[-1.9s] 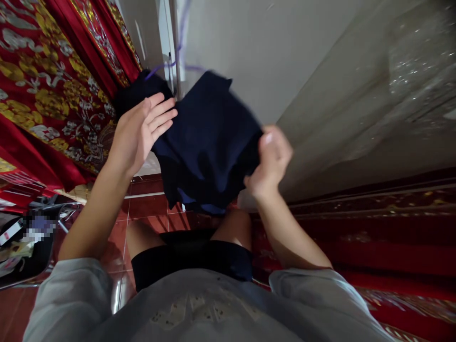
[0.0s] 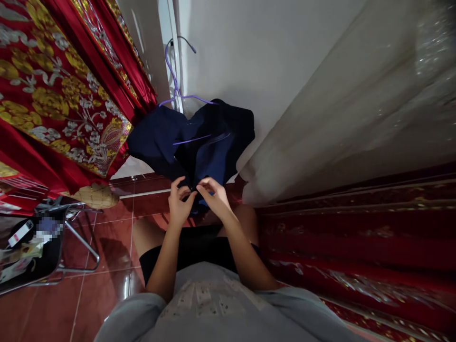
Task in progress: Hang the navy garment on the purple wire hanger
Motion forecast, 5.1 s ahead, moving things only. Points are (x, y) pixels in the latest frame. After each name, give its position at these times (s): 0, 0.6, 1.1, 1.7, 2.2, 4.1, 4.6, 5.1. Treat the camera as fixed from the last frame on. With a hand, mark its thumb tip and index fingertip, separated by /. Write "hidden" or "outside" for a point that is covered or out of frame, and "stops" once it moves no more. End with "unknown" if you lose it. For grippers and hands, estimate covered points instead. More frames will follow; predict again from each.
navy garment: (194, 157) (192, 156) (188, 156) (193, 168) (188, 158) (192, 178) (210, 156) (200, 159)
left hand: (197, 191)/(185, 178) (197, 192)/(196, 187) (199, 192)/(199, 191) (192, 126)/(191, 126) (135, 164)/(142, 171) (153, 134)/(160, 128) (147, 115)/(146, 120) (143, 122)/(143, 128)
right hand: (196, 188)/(197, 188) (198, 190)/(200, 194) (195, 121)/(198, 137) (189, 127)/(197, 137) (192, 170)/(196, 178) (218, 139)/(220, 131) unknown

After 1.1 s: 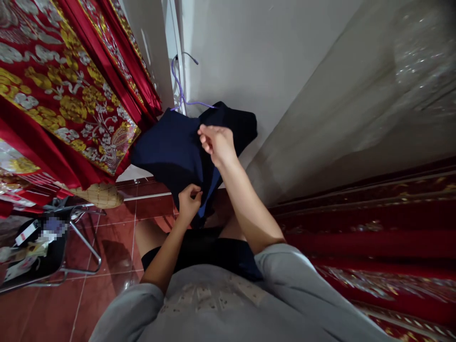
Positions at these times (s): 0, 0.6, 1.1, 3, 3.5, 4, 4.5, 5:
navy garment: (191, 157) (196, 167) (191, 159) (195, 177) (211, 156) (202, 159) (194, 172) (190, 200)
purple wire hanger: (183, 105) (183, 105) (183, 105) (189, 104) (177, 106) (180, 106) (150, 128) (180, 156)
left hand: (201, 191)/(201, 191) (195, 128)/(194, 129) (141, 164)/(147, 171) (160, 136)/(166, 131) (154, 119)/(154, 123) (151, 125)/(151, 131) (149, 130)/(150, 136) (187, 153)/(190, 156)
right hand: (198, 125)/(200, 139) (193, 129)/(199, 139) (194, 170)/(199, 177) (219, 141)/(221, 134) unknown

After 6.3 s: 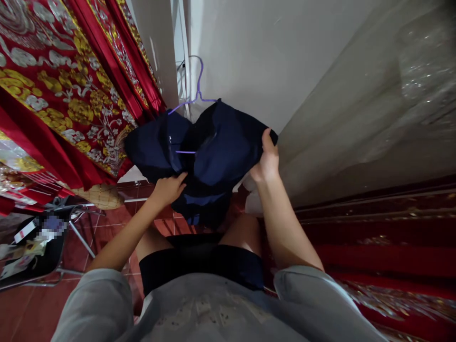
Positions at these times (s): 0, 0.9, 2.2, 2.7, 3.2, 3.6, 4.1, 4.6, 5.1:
navy garment: (199, 163) (199, 154) (192, 156) (199, 163) (194, 157) (197, 180) (200, 178) (196, 177) (202, 178)
left hand: (186, 184)/(187, 175) (191, 194)/(178, 181) (201, 190)/(205, 185) (196, 133)/(191, 135) unknown

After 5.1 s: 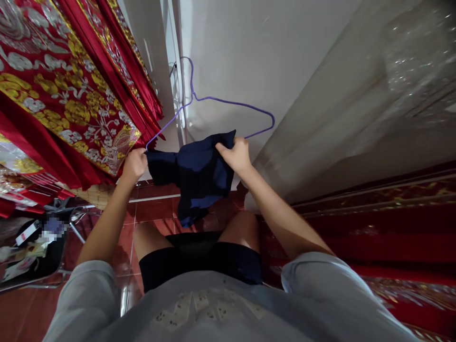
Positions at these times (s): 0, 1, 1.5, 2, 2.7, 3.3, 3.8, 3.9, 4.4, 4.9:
navy garment: (198, 176) (201, 161) (201, 155) (203, 158) (176, 203) (179, 181) (191, 162) (192, 172) (190, 158) (188, 157)
purple wire hanger: (194, 102) (184, 102) (187, 97) (181, 106) (165, 140) (153, 134) (179, 93) (183, 106) (180, 109) (180, 109)

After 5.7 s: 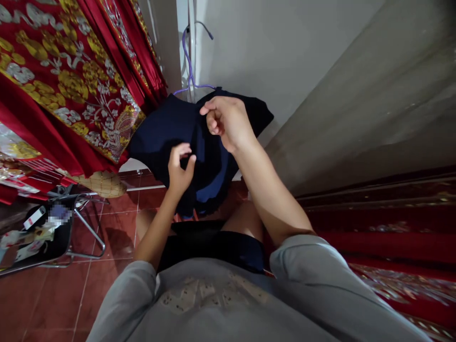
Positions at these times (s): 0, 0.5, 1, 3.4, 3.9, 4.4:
navy garment: (198, 147) (200, 145) (201, 150) (227, 139) (210, 149) (210, 141)
purple wire hanger: (191, 87) (191, 87) (191, 87) (187, 80) (186, 86) (188, 67)
left hand: (194, 155)/(192, 147) (179, 103)/(179, 104) unknown
right hand: (202, 97)/(203, 113) (198, 135)/(200, 143) (210, 165)/(207, 169) (268, 71)/(260, 99) (282, 82)/(249, 108) (270, 80)/(261, 80)

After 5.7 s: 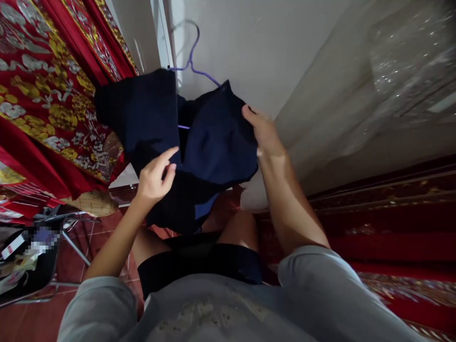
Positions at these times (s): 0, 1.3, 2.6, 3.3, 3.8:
navy garment: (184, 147) (188, 159) (188, 159) (190, 169) (185, 156)
purple wire hanger: (190, 69) (184, 110) stops
left hand: (171, 166)/(175, 149) (189, 200)/(171, 188) (191, 197)/(192, 198) (187, 139)/(190, 135) (128, 139)/(131, 148)
right hand: (239, 107)/(235, 109) (186, 194)/(190, 194) (194, 172)/(200, 182) (187, 129)/(198, 143) (189, 172)/(194, 182)

